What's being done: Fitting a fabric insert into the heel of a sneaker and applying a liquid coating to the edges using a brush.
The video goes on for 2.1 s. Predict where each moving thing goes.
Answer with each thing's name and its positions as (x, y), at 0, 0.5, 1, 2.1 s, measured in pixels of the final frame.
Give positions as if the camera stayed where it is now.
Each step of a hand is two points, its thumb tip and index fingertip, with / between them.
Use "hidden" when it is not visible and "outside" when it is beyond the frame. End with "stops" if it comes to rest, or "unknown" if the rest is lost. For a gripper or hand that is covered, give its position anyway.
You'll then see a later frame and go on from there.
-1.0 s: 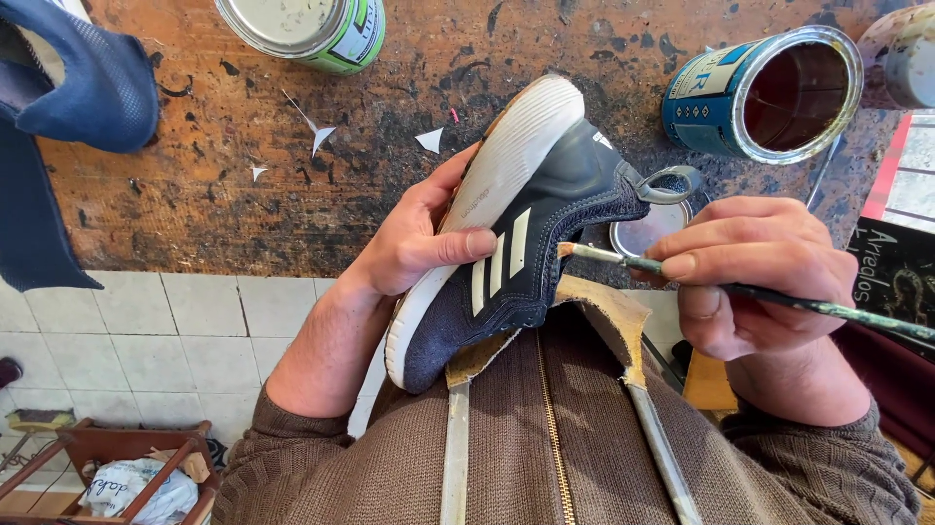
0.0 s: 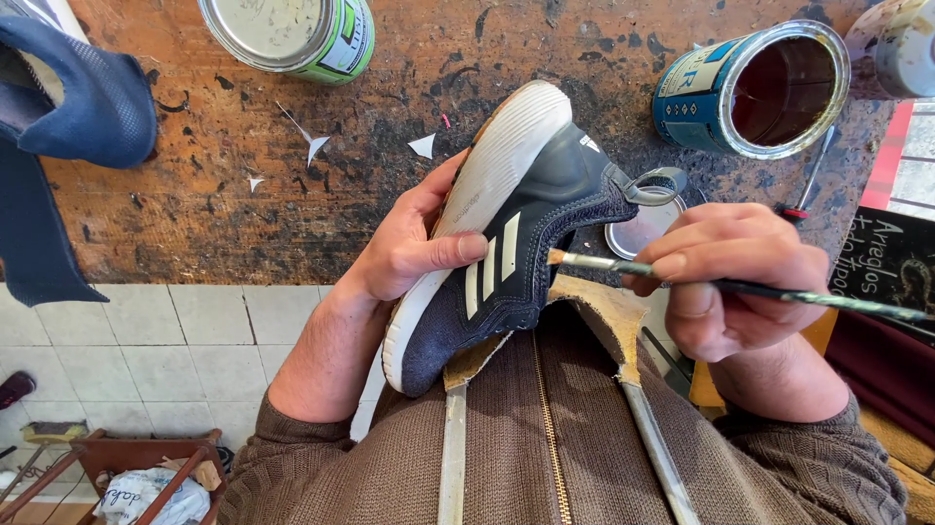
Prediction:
dark sneaker with white stripes: (507, 230) (505, 229) (476, 223) (409, 349)
thin green-handled paintbrush: (739, 286) (716, 321) (886, 388) (522, 267)
left hand: (476, 244)/(493, 153) (474, 243)/(487, 153) (448, 236)/(463, 167) (333, 424)/(378, 285)
right hand: (690, 273)/(658, 269) (665, 307)/(646, 302) outside/(804, 381) (520, 374)/(526, 233)

